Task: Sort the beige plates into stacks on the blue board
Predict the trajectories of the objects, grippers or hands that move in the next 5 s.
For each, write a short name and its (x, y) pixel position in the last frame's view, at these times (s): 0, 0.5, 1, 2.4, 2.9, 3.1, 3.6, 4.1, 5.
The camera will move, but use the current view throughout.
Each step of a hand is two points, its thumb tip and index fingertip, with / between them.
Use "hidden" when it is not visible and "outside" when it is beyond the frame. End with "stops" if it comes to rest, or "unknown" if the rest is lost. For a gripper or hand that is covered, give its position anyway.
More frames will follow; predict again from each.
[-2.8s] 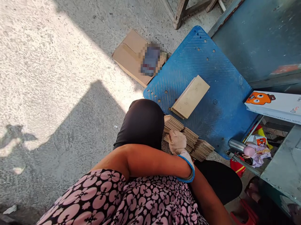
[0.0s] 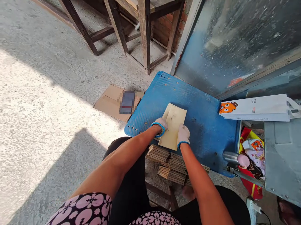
beige rectangular plate: (173, 127) (169, 123) (169, 123) hidden (172, 121) (172, 121) (171, 121) (171, 117) (171, 117)
beige rectangular plate with dark specks: hidden hidden hidden hidden hidden hidden hidden (153, 165) (179, 146)
left hand: (169, 126)/(167, 123) (165, 122)/(164, 121) (166, 118)/(163, 114) unknown
right hand: (181, 125)/(177, 127) (177, 123)/(174, 124) (180, 121)/(182, 120) unknown

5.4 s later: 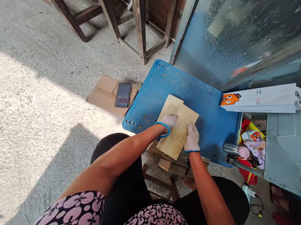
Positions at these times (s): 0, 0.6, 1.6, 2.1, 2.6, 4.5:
beige rectangular plate with dark specks: (178, 131) (173, 116) (171, 114) (171, 113) (172, 113) (172, 119)
right hand: (190, 123)/(187, 122) (180, 110)/(181, 106) (182, 109)/(188, 108) (175, 112)/(183, 111) (170, 137)/(175, 128) (170, 164)/(166, 161)

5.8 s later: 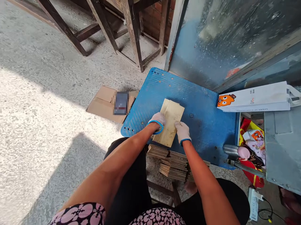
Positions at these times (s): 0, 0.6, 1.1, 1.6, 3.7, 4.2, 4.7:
beige rectangular plate: (168, 124) (168, 118) stops
beige rectangular plate: hidden hidden hidden hidden (157, 163) (170, 153) (171, 132)
left hand: (164, 120)/(164, 119) (163, 117)/(160, 115) (164, 117)/(160, 114) (163, 118)/(159, 111) (158, 147)/(160, 139) (166, 153)/(165, 151) unknown
right hand: (175, 123)/(174, 123) (174, 118)/(173, 120) (173, 119)/(173, 121) (173, 120)/(173, 121) (164, 166)/(161, 164) (189, 149)/(188, 145) (178, 130)/(178, 124)

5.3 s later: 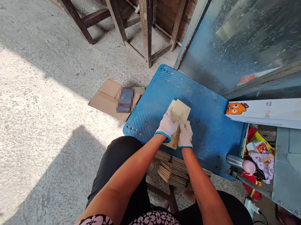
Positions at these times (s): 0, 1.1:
right hand: (181, 123)/(181, 122) (176, 121)/(185, 115)

